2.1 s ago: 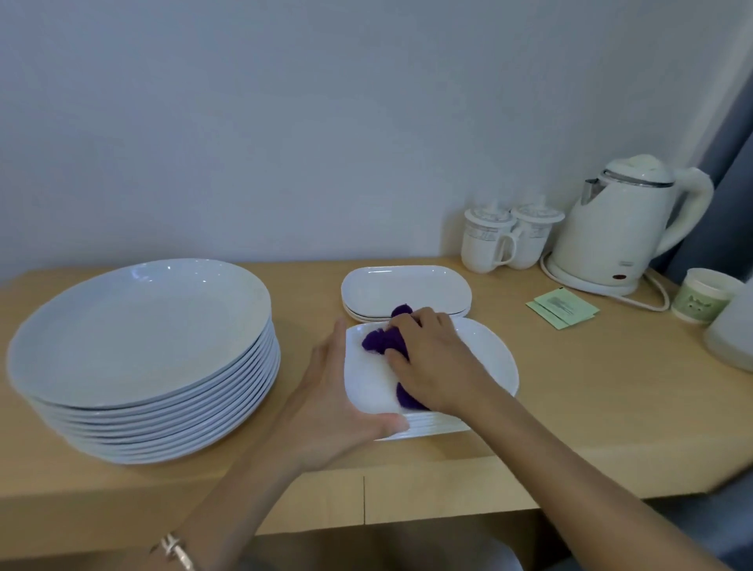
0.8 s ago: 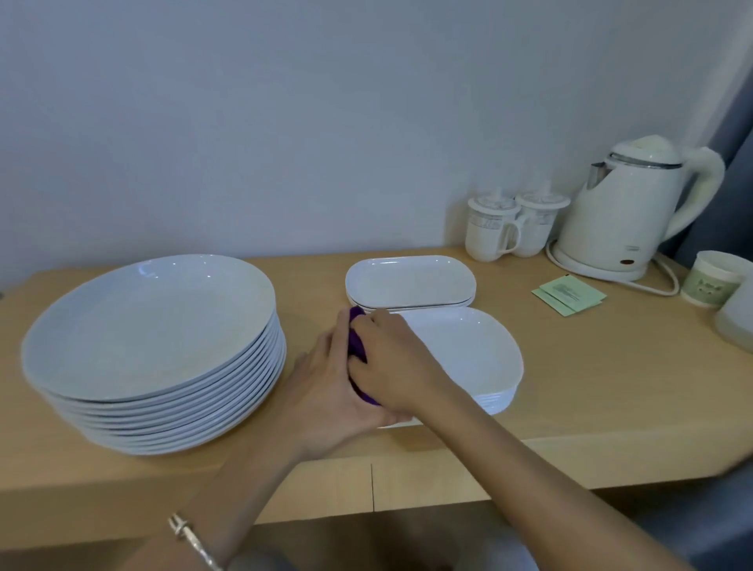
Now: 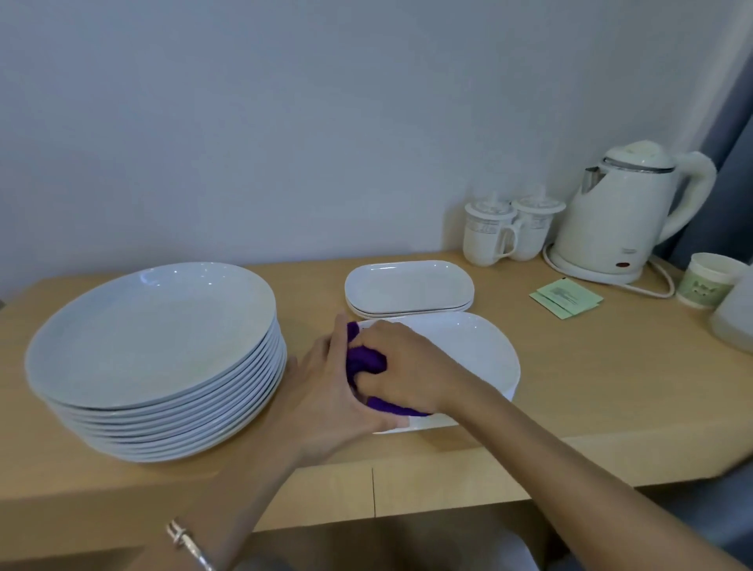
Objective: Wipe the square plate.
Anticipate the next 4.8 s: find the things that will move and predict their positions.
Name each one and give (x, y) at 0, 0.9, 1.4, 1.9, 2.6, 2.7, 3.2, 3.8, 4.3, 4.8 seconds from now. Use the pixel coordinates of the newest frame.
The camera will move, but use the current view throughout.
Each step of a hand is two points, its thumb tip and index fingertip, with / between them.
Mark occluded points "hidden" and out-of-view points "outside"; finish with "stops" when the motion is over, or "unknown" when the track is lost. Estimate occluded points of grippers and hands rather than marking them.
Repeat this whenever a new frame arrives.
purple cloth: (367, 365) (412, 359) (488, 304) (460, 321) (446, 297) (414, 319) (427, 312) (448, 305) (396, 291) (451, 286)
white square plate: (433, 361) (436, 363) (414, 352) (409, 338) (412, 334) (414, 334) (414, 339) (414, 335) (416, 333) (425, 338)
left hand: (411, 420)/(341, 299) (411, 414)/(380, 333) (415, 396)/(372, 371) (348, 297)/(342, 319) (375, 322)/(343, 300) (373, 324)/(340, 301) (375, 323)/(346, 301) (376, 323)/(345, 300) (377, 328)/(347, 310) (378, 329)/(342, 308)
right hand: (359, 378)/(362, 375) (406, 372)/(391, 356) (474, 291)/(462, 263) (446, 317)/(435, 306) (435, 293)/(434, 280) (399, 319)/(400, 304) (413, 314)/(410, 293) (427, 307)/(425, 288) (375, 283)/(383, 284) (421, 262)/(428, 267)

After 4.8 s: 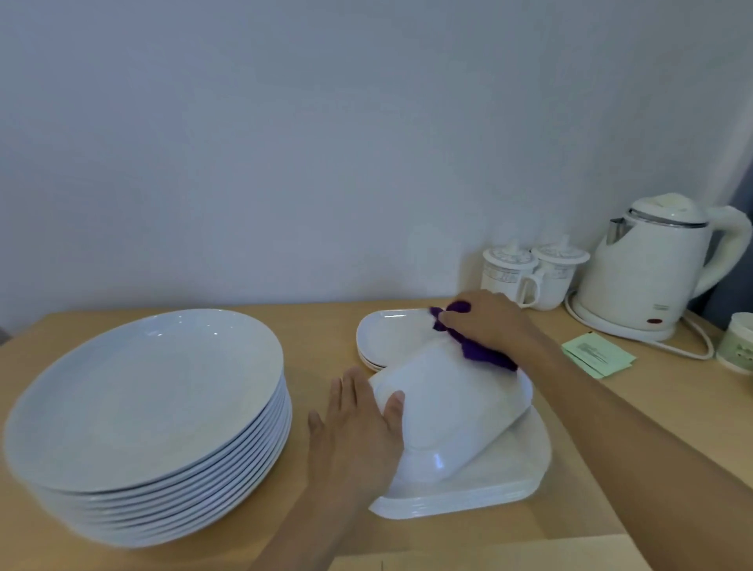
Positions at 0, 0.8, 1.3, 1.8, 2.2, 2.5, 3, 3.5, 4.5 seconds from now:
purple cloth: (471, 341) (492, 371) (453, 362) (442, 377) (466, 373) (467, 374) (469, 383) (476, 350) (451, 374)
white square plate: (444, 403) (436, 407) (432, 398) (404, 382) (420, 400) (426, 406) (426, 410) (423, 401) (425, 408)
left hand: (392, 390)/(354, 362) (387, 388)/(357, 363) (412, 406)/(383, 357) (433, 471)/(411, 440) (420, 399)/(429, 392) (432, 407)/(398, 346) (461, 459)/(394, 344) (470, 451)/(390, 350) (480, 463)/(395, 352)
right hand: (439, 315)/(446, 319) (477, 369)/(484, 343) (446, 357)/(448, 338) (437, 366)/(432, 347) (455, 374)/(445, 346) (459, 376)/(444, 350) (457, 376)/(451, 352) (464, 335)/(464, 332) (444, 364)/(438, 349)

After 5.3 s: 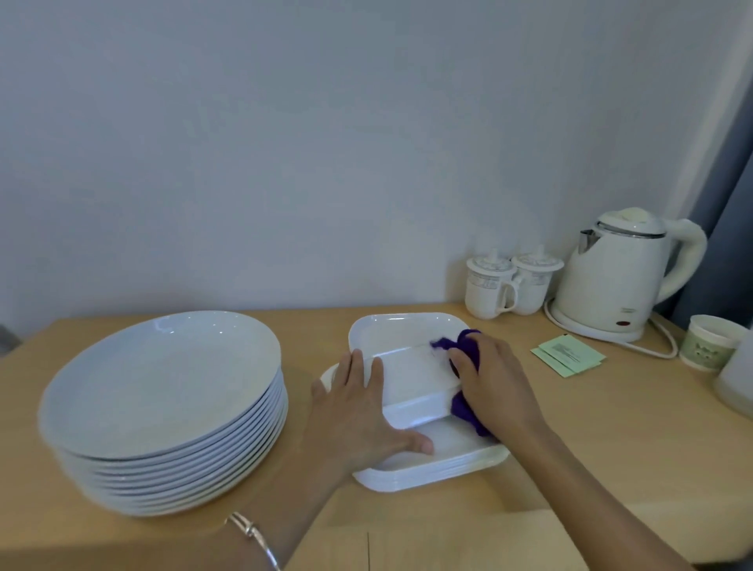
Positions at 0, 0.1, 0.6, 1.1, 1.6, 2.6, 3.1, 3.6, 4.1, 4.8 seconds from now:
purple cloth: (465, 359) (434, 365) (436, 371) (445, 376) (423, 367) (430, 395) (429, 390) (409, 393) (444, 389) (377, 393)
white square plate: (406, 386) (403, 386) (404, 403) (410, 402) (399, 393) (419, 335) (411, 336) stops
left hand: (435, 446)/(377, 358) (433, 438)/(375, 362) (430, 425)/(410, 366) (426, 409)/(395, 354) (389, 335)/(366, 341) (405, 354)/(403, 360) (417, 397)/(379, 352) (409, 499)/(383, 366) (404, 489)/(375, 365) (405, 491)/(373, 365)
right hand: (451, 350)/(458, 339) (422, 363)/(429, 347) (427, 351)/(428, 340) (436, 374)/(439, 354) (410, 369)/(409, 353) (412, 389)/(411, 374) (415, 392)/(414, 354) (402, 385)/(409, 365) (438, 381)/(444, 353) (374, 392)/(384, 370)

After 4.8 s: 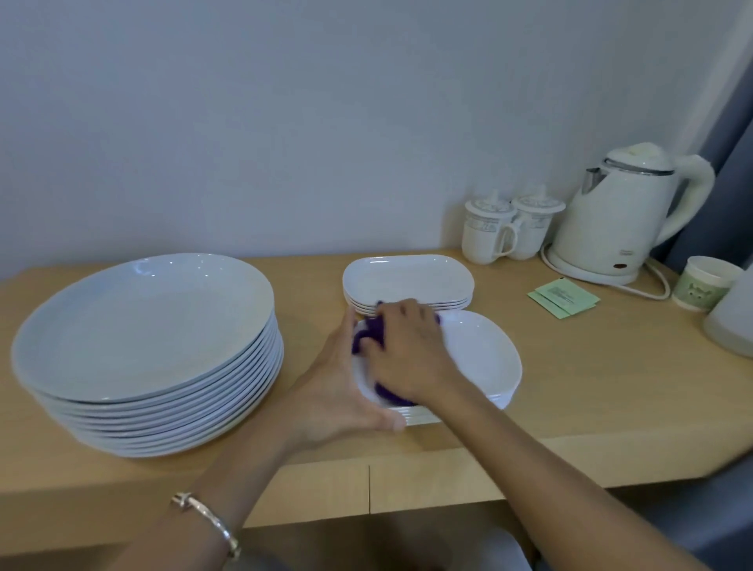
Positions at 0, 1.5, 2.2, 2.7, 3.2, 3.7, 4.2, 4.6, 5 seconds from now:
purple cloth: (374, 336) (446, 325) (375, 351) (371, 338) (401, 338) (489, 339) (517, 272) (419, 340) (421, 336)
white square plate: (435, 358) (435, 358) (435, 358) (435, 358) (435, 358) (437, 360) (418, 294) (417, 335) (419, 334)
left hand: (405, 426)/(372, 304) (408, 419)/(384, 312) (414, 421)/(370, 312) (409, 419)/(389, 313) (409, 419)/(395, 322) (406, 411)/(384, 337) (376, 282)/(353, 273) (349, 304)/(342, 298) (376, 317)/(349, 312)
right hand: (371, 335)/(381, 313) (437, 328)/(446, 295) (365, 357)/(360, 314) (365, 342)/(373, 313) (392, 353)/(399, 341) (477, 354)/(469, 322) (497, 278)/(511, 240) (408, 355)/(399, 312) (403, 349)/(408, 313)

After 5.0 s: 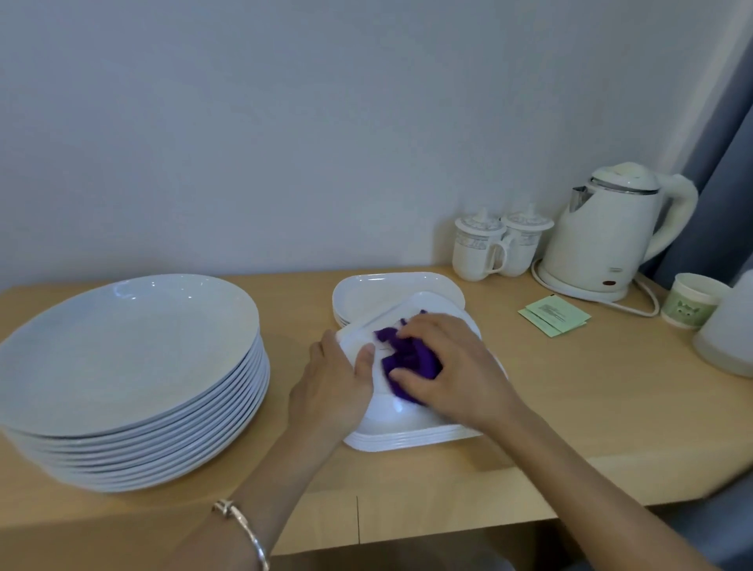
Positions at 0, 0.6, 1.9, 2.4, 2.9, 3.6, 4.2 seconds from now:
purple cloth: (411, 358) (424, 345) (431, 308) (473, 316) (439, 327) (460, 336) (453, 359)
white square plate: (409, 356) (409, 355) (411, 356) (416, 353) (401, 345) (388, 343) (396, 359)
left hand: (365, 338)/(339, 332) (370, 345)/(340, 324) (373, 347)/(340, 327) (371, 346)/(339, 314) (385, 361)/(365, 318) (438, 384)/(458, 352) (420, 405)/(390, 319)
right hand: (393, 372)/(398, 334) (405, 353)/(406, 322) (420, 310)/(418, 291) (451, 318)/(465, 294) (432, 329)/(441, 294) (445, 348)/(446, 314) (441, 368)/(443, 331)

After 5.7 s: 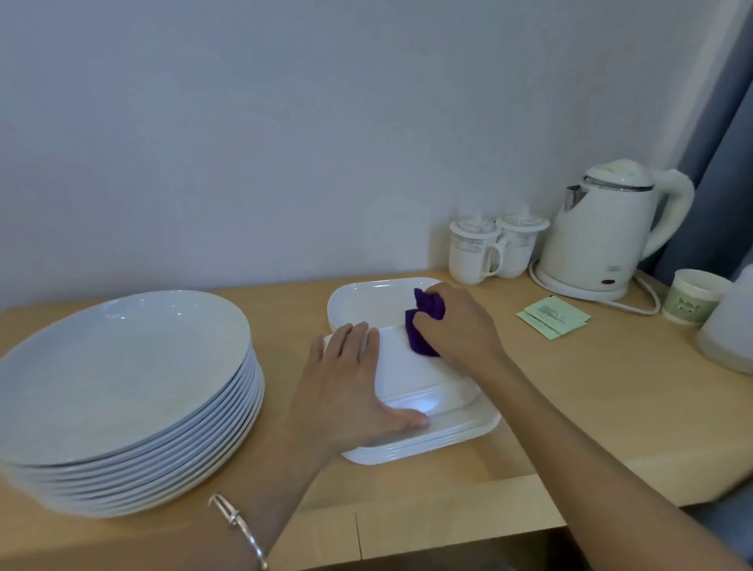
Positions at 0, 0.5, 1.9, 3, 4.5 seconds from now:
purple cloth: (425, 318) (428, 319) (438, 366) (432, 377) (346, 398)
white square plate: (402, 374) (403, 372) (382, 363) (395, 298) (388, 303)
left hand: (427, 419)/(375, 323) (425, 415)/(377, 320) (384, 307)/(355, 327) (399, 320)/(390, 343) (386, 463)/(331, 332)
right hand: (419, 313)/(423, 295) (414, 320)/(408, 300) (428, 387)/(428, 357) (426, 388)/(418, 358) (336, 417)/(317, 385)

